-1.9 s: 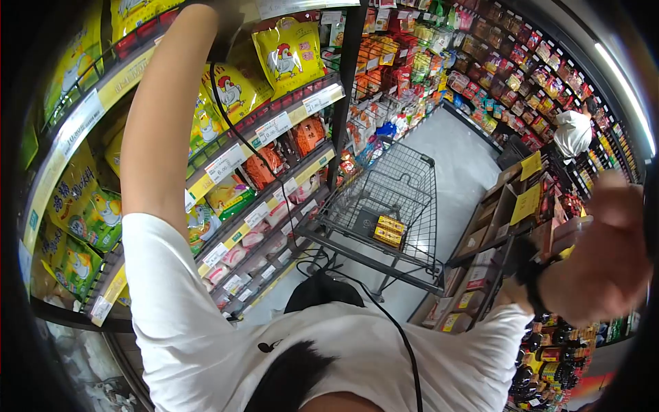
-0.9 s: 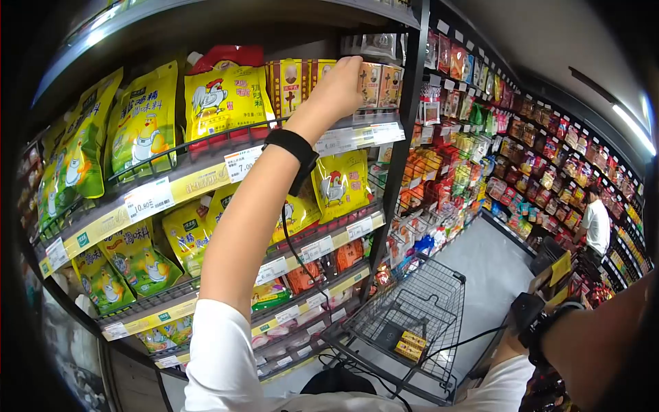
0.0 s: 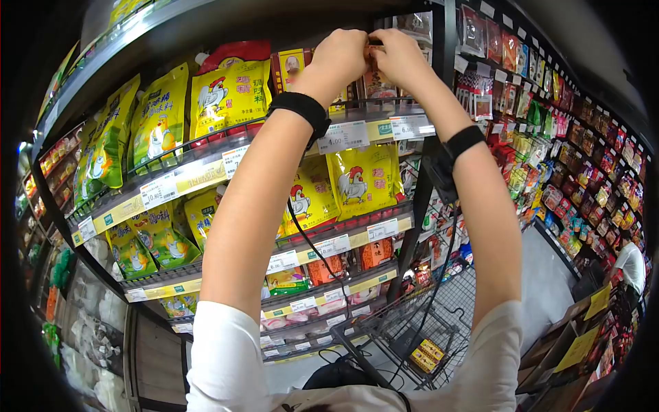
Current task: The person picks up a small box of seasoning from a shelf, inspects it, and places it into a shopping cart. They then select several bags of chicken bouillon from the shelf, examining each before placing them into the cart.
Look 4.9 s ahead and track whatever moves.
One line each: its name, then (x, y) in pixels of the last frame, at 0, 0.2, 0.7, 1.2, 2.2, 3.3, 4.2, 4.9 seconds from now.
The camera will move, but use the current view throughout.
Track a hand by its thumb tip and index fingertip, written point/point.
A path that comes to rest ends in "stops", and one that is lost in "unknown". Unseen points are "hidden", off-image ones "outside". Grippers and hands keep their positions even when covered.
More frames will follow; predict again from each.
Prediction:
small orange-brown seasoning box: (379, 74) (379, 75) (380, 72) (381, 72) (384, 75) hidden (415, 340) (405, 348)
right hand: (373, 50)/(371, 37) (378, 61)/(374, 46) (391, 54)/(379, 45) (391, 54)/(384, 45) (391, 64)/(385, 51) unknown

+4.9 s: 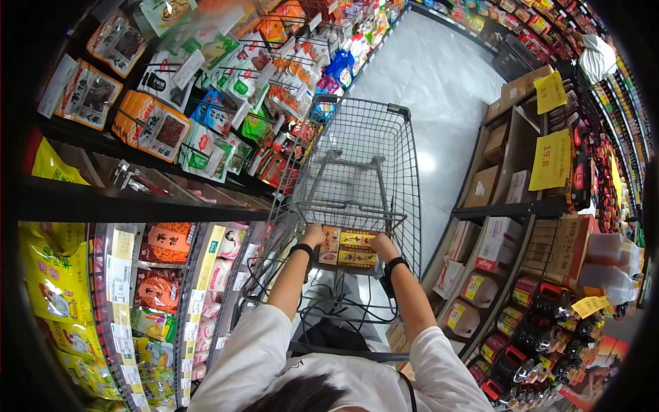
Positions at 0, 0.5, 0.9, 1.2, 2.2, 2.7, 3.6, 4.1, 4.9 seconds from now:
small orange-brown seasoning box: (329, 246) (327, 247) (328, 247) (327, 248) (319, 262) stops
left hand: (326, 235)/(320, 231) (323, 239)/(321, 235) (323, 243)/(319, 240) (319, 247)/(319, 244) outside/(230, 404) outside outside outside unknown
right hand: (364, 239)/(372, 240) (361, 240)/(369, 241) (363, 241)/(369, 245) (362, 242)/(370, 247) (326, 277)/(319, 265) outside (209, 359)/(210, 353) (265, 390)/(257, 382) (235, 385)/(228, 378)

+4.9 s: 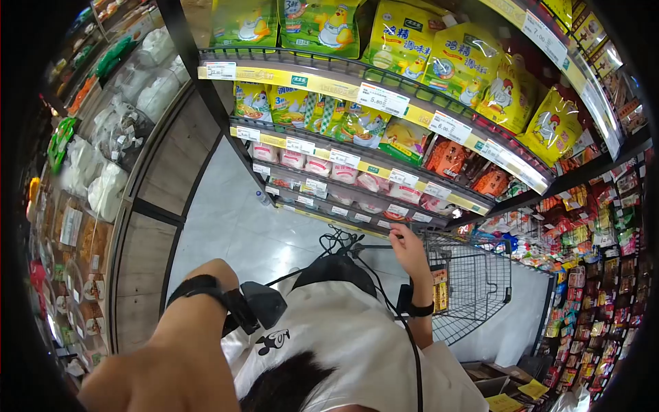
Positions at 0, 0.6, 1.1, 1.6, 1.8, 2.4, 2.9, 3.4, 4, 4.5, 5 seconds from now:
large yellow-green spouted bouillon pouch: (321, 23) (321, 23) (321, 23) (321, 23) (321, 23) (324, 9) (321, 9) (327, 12) (322, 10) (325, 10) (333, 10)
right hand: (393, 236)/(393, 226) (392, 223)/(392, 214) (339, 186)/(343, 177) (287, 142)/(291, 133) (304, 82)/(313, 71) (320, 18)/(347, 18) (313, 22)/(343, 18) (318, 20)/(341, 23) (314, 27)/(331, 22) (317, 35)/(331, 29) (313, 47)/(324, 40)

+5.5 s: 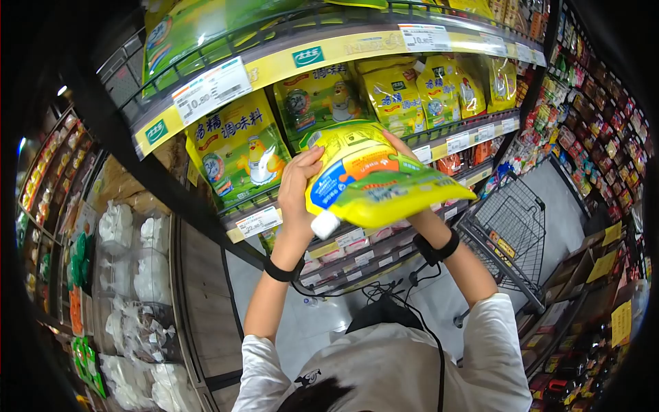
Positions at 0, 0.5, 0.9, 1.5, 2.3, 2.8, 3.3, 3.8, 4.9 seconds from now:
large yellow-green spouted bouillon pouch: (373, 180) (514, 206) (561, 198) (532, 214) (517, 235) (512, 244) (500, 251) (500, 244) (500, 244)
left hand: (337, 181)/(319, 167) (468, 224)/(461, 195) (544, 208)/(539, 194) (526, 221)/(524, 218) (503, 228)/(501, 232) (506, 231)/(499, 237) (524, 220)/(520, 218) (461, 227)/(456, 223) (392, 181)/(386, 165)
right hand: (381, 170)/(386, 139) (481, 246)/(488, 227) (554, 216)/(555, 207) (540, 220)/(533, 222) (522, 246)/(521, 246) (514, 257)/(512, 257) (509, 261)/(507, 262) (512, 253)/(512, 244) (442, 154)/(440, 150)

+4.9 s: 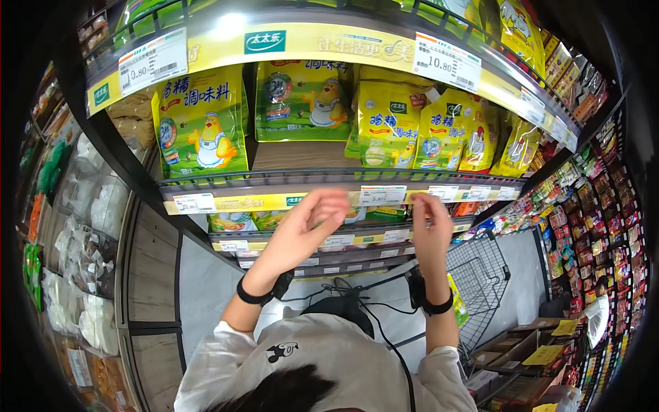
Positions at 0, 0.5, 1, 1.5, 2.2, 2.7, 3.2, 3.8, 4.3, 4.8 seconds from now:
small yellow spouted bouillon pouch: (446, 130) (443, 129) (444, 128) (446, 128) (461, 147) (466, 147) (470, 210) (520, 273) (463, 289) (444, 293)
left hand: (341, 217)/(343, 196) (373, 141)/(361, 110) (367, 145)/(363, 117) (369, 146)/(365, 120) (370, 146)/(365, 119) (442, 162)/(434, 141) (447, 208)/(456, 189) (509, 274)/(509, 265) (458, 286)/(452, 284) (436, 290)/(433, 289)
right hand: (417, 203)/(416, 198) (439, 150)/(456, 137) (431, 153)/(463, 139) (435, 152)/(466, 136) (450, 171)/(466, 152) (449, 172)/(461, 155) (464, 212)/(474, 191) (511, 286)/(516, 274) (466, 299)/(462, 300) (444, 303)/(445, 303)

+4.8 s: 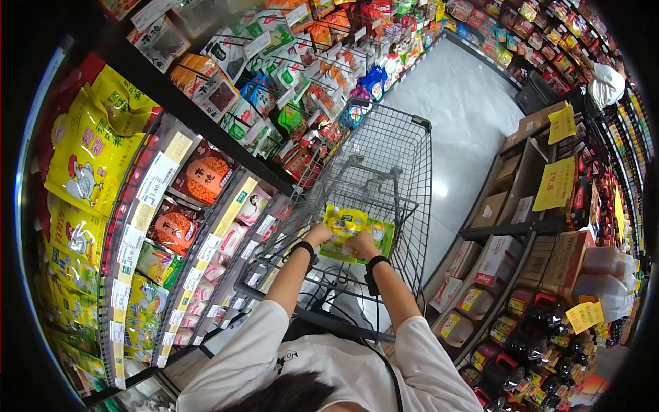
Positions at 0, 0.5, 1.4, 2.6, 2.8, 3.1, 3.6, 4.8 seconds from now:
small flat yellow bouillon bag: (77, 303) (77, 303) (77, 303) (77, 303) (78, 302) (78, 300) (85, 310) (168, 326)
left hand: (331, 234)/(330, 233) (336, 232)/(337, 233) (162, 351)/(155, 330) (92, 342)/(83, 329) (94, 343)/(87, 330) (95, 339)/(89, 326) (95, 344)/(90, 334) (172, 353)/(164, 333)
right hand: (346, 246)/(353, 240) (345, 237)/(355, 235) (168, 323)/(171, 317) (90, 316)/(83, 299) (91, 319)/(83, 299) (92, 321)/(79, 295) (96, 329)/(87, 313) (182, 350)/(171, 326)

